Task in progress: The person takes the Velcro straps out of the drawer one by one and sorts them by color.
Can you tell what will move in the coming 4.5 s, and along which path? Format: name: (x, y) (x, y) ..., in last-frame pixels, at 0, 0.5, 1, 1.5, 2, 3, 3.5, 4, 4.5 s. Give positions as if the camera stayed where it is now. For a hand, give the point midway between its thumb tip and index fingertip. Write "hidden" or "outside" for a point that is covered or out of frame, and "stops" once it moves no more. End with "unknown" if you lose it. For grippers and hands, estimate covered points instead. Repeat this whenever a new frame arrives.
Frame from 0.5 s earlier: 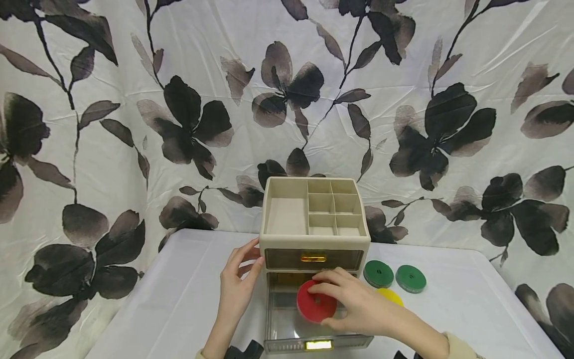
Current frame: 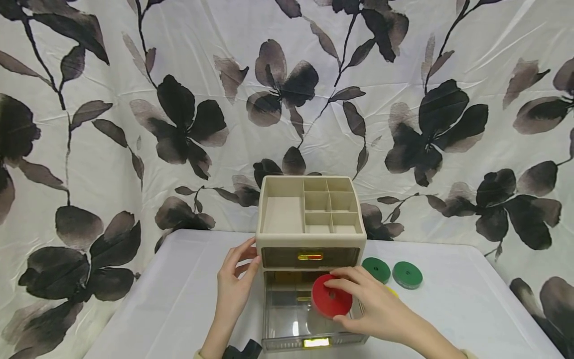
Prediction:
red Velcro strap roll: (332, 295) (358, 305) (378, 326) (396, 341) (396, 340) (393, 338) stops
right hand: (321, 299) (344, 310) (361, 332) (377, 347) (379, 343) (377, 341) (377, 343) (377, 344) (375, 338)

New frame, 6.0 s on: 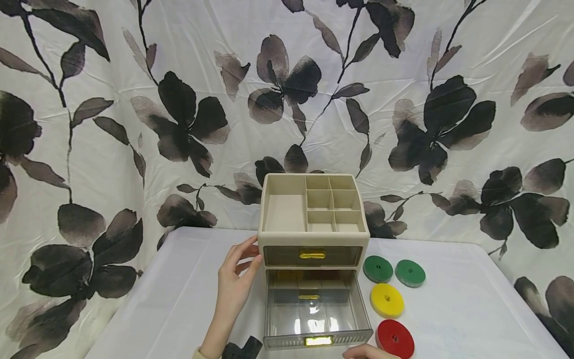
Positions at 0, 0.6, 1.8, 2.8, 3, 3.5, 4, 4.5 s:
smoky clear drawer with gold handle: (314, 318) (314, 318) (314, 310) (313, 295) (312, 291) (311, 287) (311, 284) (311, 280)
right hand: outside (317, 350) (313, 332) (309, 305) (309, 300) (307, 291) (305, 286) (305, 281)

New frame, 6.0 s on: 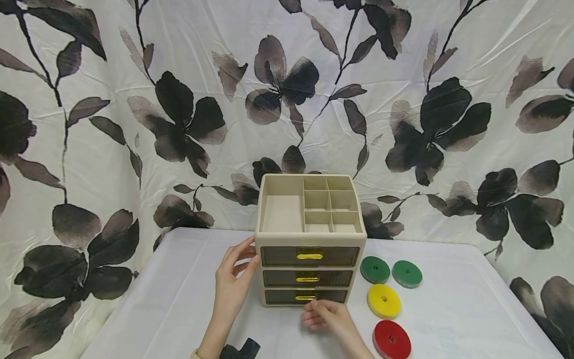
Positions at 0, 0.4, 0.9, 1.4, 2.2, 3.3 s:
smoky clear drawer with gold handle: (305, 296) (305, 296) (305, 298) (305, 297) (306, 300) (306, 309)
right hand: (299, 303) (298, 301) (298, 298) (299, 298) (299, 303) (299, 318)

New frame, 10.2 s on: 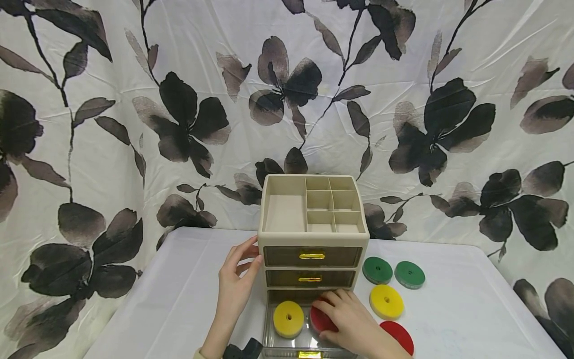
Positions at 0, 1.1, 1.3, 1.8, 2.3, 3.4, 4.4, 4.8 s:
red Velcro strap roll: (326, 317) (339, 318) (346, 320) (366, 327) (386, 335) (428, 340) (437, 344) (436, 344)
right hand: (307, 317) (317, 319) (322, 319) (341, 325) (360, 330) (403, 335) (410, 340) (411, 341)

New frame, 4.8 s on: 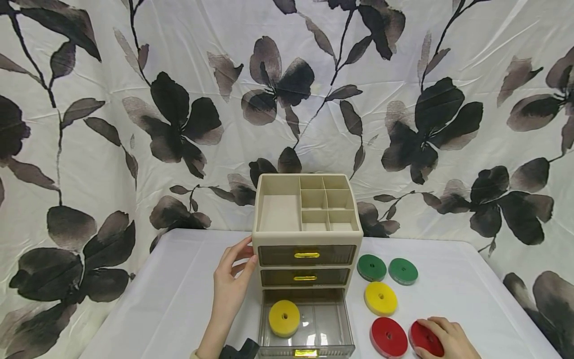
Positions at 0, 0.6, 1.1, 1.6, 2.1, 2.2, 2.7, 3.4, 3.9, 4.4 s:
right hand: (405, 337) (404, 335) (401, 328) (388, 322) (367, 315) (363, 314) (336, 314) (305, 314) (285, 314) (274, 315)

